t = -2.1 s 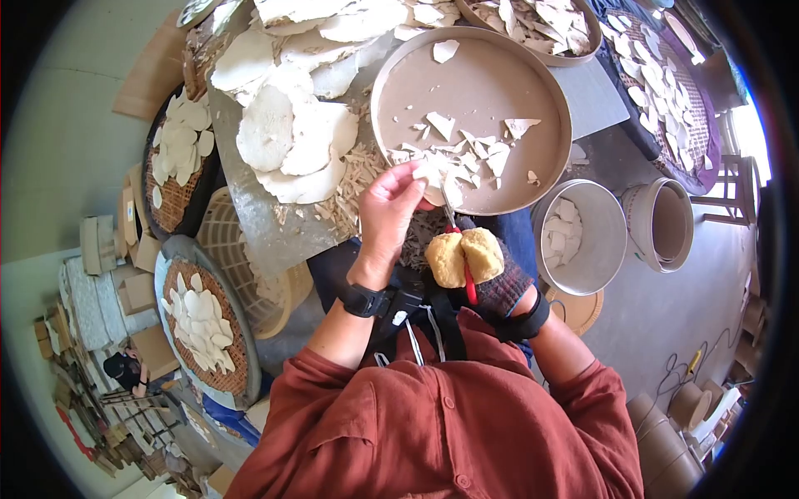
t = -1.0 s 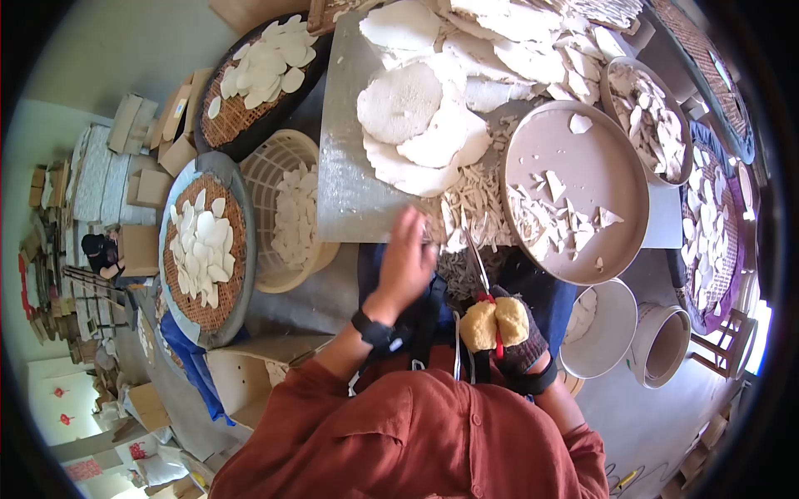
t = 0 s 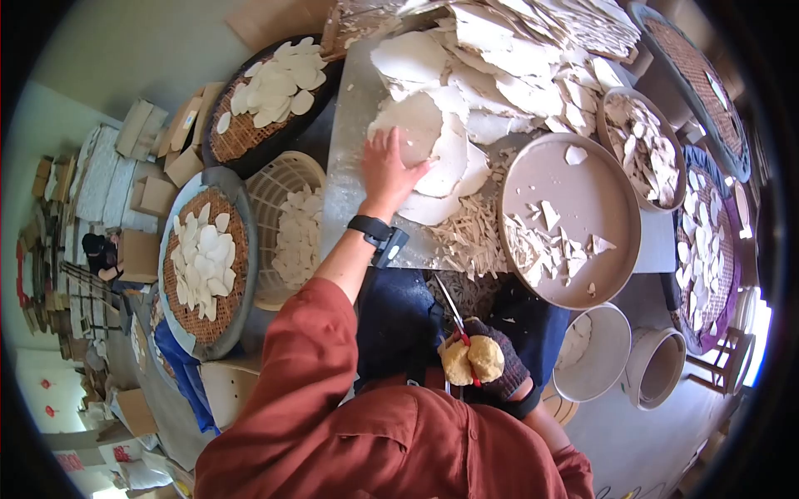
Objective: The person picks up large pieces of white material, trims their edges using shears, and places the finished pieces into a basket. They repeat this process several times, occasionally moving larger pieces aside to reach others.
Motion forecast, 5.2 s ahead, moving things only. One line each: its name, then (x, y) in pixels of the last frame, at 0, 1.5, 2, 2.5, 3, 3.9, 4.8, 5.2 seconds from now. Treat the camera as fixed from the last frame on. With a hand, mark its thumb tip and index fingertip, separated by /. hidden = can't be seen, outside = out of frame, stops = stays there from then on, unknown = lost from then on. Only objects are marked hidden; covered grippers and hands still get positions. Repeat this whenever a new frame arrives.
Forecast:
shears with yellow padded handles: (462, 333) (512, 301) (509, 302) (520, 296) (520, 298) (509, 289) (488, 284) (489, 280)
large round white slice: (407, 128) (468, 224) (470, 234) (480, 248) (474, 241) (458, 244) (437, 234) (442, 242)
left hand: (422, 161)/(395, 128) (456, 238)/(436, 196) (456, 249)/(441, 204) (455, 265)/(441, 219) (461, 260)/(432, 212) (436, 256)/(415, 207) (426, 246)/(396, 207) (434, 248)/(409, 205)
right hand: (454, 365)/(457, 337) (517, 314)/(500, 307) (494, 324)/(492, 313) (519, 311)/(505, 298) (519, 316)/(506, 305) (501, 308)/(489, 298) (475, 309)/(467, 301) (468, 314)/(468, 298)

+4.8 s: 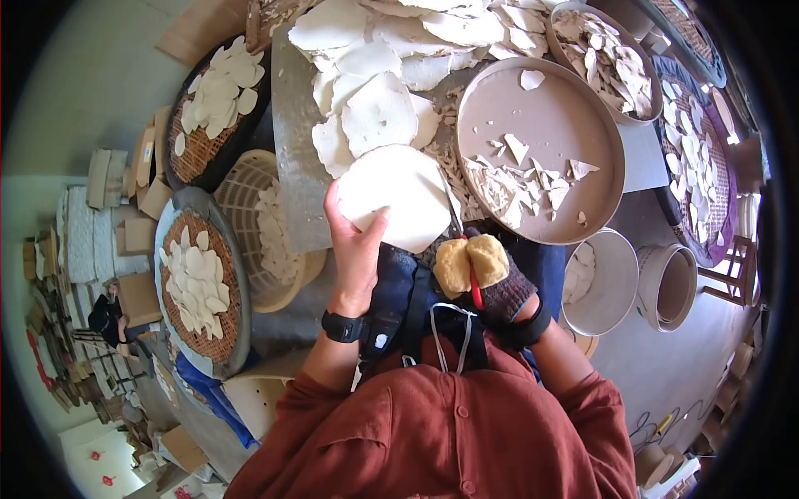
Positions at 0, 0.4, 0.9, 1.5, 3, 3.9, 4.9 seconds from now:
shears with yellow padded handles: (462, 237) (462, 232) (456, 240) (461, 233) (453, 246) (458, 243) (472, 271)
large round white slice: (393, 197) (399, 204) (395, 216) (402, 213) (385, 212) (394, 211) (386, 237)
left hand: (383, 213)/(343, 180) (390, 213)/(356, 174) (392, 221)/(359, 180) (397, 237)/(355, 202) (376, 231)/(354, 192) (377, 226)/(348, 193) (366, 227)/(363, 181)
right hand: (453, 267)/(445, 259) (448, 273)/(445, 256) (446, 280)/(441, 267) (451, 265)/(445, 250) (444, 278)/(435, 264) (446, 272)/(439, 258) (467, 304)/(466, 287)

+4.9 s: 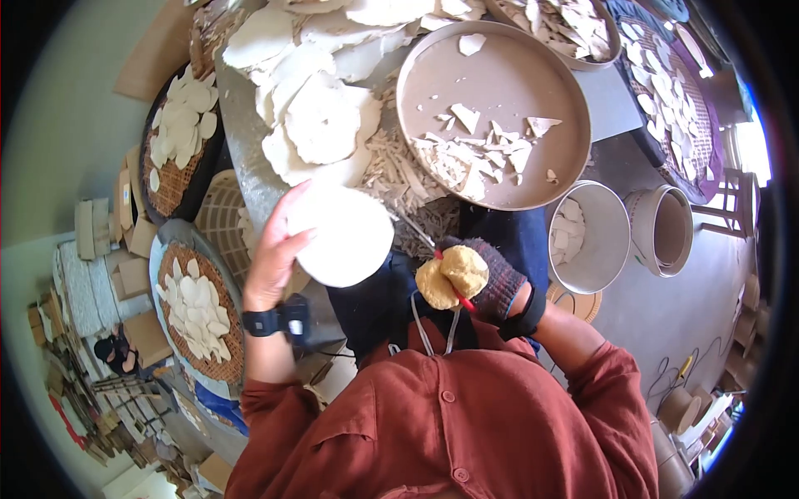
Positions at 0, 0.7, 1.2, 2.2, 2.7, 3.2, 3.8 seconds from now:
shears with yellow padded handles: (438, 253) (485, 303) (484, 296) (421, 286) (447, 222) (430, 239) (427, 242)
large irregular white slice: (321, 119) (321, 119) (321, 119) (260, 150) (373, 212) (344, 199) (348, 200)
left hand: (317, 230)/(309, 186) (499, 149)/(500, 145) (415, 172)/(416, 168) (263, 176)/(262, 168) (340, 232)/(341, 208) (335, 211)/(294, 191) (340, 209)/(304, 180)
right hand: (438, 288)/(436, 270) (481, 314)/(475, 291) (479, 314)/(475, 294) (424, 302)/(417, 286) (452, 242)/(431, 228) (431, 259)/(415, 258) (431, 261)/(414, 258)

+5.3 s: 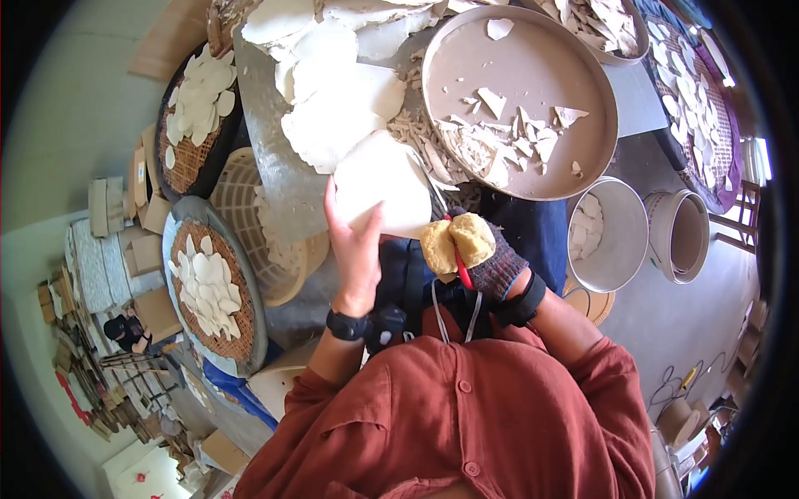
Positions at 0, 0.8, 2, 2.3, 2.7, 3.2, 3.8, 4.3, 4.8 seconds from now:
shears with yellow padded handles: (447, 218) (449, 231) (458, 204) (459, 202) (451, 208) (442, 210) (445, 210) (443, 211) (438, 219)
large irregular white slice: (381, 186) (369, 186) (359, 180) (391, 193) (370, 182) (357, 168) (362, 171) (360, 173) (361, 179)
left hand: (383, 206)/(340, 177) (350, 203)/(347, 175) (340, 203)/(339, 183) (374, 221)/(369, 199) (358, 205)/(325, 177) (356, 200)/(309, 184) (358, 193)/(325, 169) (357, 198)/(315, 168) (367, 195)/(317, 172)
right hand: (441, 257)/(435, 233) (454, 246)/(443, 241) (463, 217)/(444, 228) (450, 226)/(436, 216) (445, 236)/(431, 229) (444, 236)/(426, 228) (441, 245)/(431, 226) (456, 223)/(436, 217) (437, 251)/(426, 235)

